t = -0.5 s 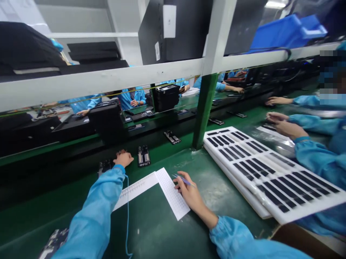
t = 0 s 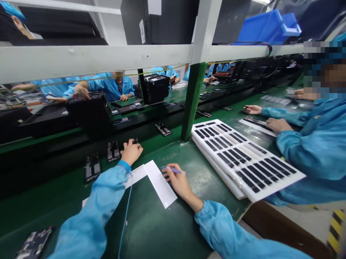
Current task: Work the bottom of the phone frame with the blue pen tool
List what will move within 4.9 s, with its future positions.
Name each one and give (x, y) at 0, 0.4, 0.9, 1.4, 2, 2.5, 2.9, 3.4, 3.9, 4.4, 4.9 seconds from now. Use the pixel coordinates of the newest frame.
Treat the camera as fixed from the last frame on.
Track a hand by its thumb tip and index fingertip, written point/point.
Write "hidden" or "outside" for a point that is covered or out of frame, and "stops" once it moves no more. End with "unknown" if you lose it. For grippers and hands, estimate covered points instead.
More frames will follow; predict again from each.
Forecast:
blue pen tool (tweezers): (173, 170) (179, 179) (189, 186) (189, 185) (190, 188) (192, 184) (153, 177) (151, 179) (149, 163) (145, 165) (148, 165)
black and silver phone frame: (134, 145) (142, 198) (140, 204) stops
left hand: (141, 149)/(141, 150) (158, 219)/(155, 205) (177, 222)/(172, 198) (175, 219)/(172, 198) (174, 218)/(172, 198) (176, 224)/(173, 202) (133, 202)/(131, 191) (137, 204)/(137, 189) (133, 197)/(130, 183) (136, 197)/(135, 182) (135, 196)/(131, 180)
right hand: (167, 166)/(167, 167) (168, 183)/(170, 183) (177, 186)/(179, 188) (178, 185)/(181, 188) (179, 191)/(178, 191) (181, 184)/(182, 184) (140, 184)/(142, 183) (141, 185)/(142, 184) (138, 169)/(142, 170) (135, 172)/(138, 172) (135, 169)/(139, 169)

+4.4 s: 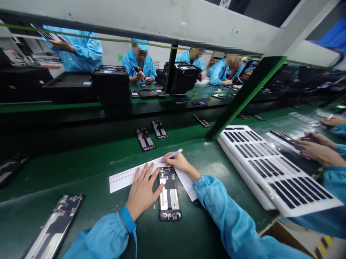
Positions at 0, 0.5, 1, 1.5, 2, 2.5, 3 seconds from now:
blue pen tool (tweezers): (172, 155) (179, 155) (196, 212) (195, 210) (195, 210) (193, 211) (193, 213)
left hand: (161, 183)/(160, 169) (161, 182)/(158, 166) (158, 233)/(168, 221) (159, 233)/(168, 219) (160, 232)/(171, 214) (161, 231)/(170, 216) (166, 228)/(170, 212)
right hand: (162, 159)/(163, 159) (167, 156)/(167, 157) (181, 216)/(178, 216) (181, 212)/(178, 210) (180, 212)/(177, 210) (178, 214)/(176, 212) (181, 211)/(177, 211)

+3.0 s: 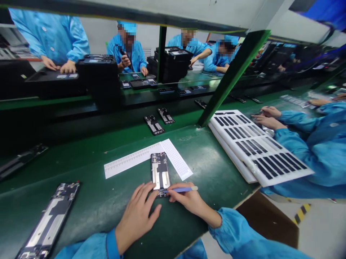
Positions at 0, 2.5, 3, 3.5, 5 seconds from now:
blue pen tool (tweezers): (182, 189) hidden hidden hidden (204, 175)
black and silver phone frame: (154, 124) hidden hidden hidden (152, 181)

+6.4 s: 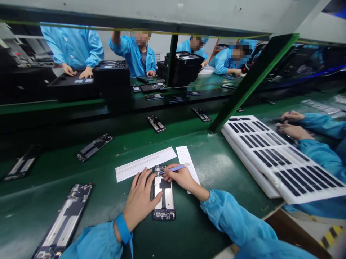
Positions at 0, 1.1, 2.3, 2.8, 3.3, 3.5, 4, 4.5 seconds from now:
blue pen tool (tweezers): (176, 168) (173, 149) (190, 217) (195, 210) stops
left hand: (159, 190)/(157, 174) (157, 168)/(158, 158) (154, 229)/(163, 222) (154, 226)/(162, 217) (157, 225)/(165, 217) (157, 224)/(163, 214) (159, 224)/(165, 217) (156, 230)/(164, 223)
right hand: (164, 170)/(164, 171) (163, 152)/(164, 154) (173, 213)/(171, 215) (177, 206)/(176, 208) (179, 204)/(179, 204) (179, 203)/(179, 204) (179, 204)/(179, 205) (178, 206)/(176, 207)

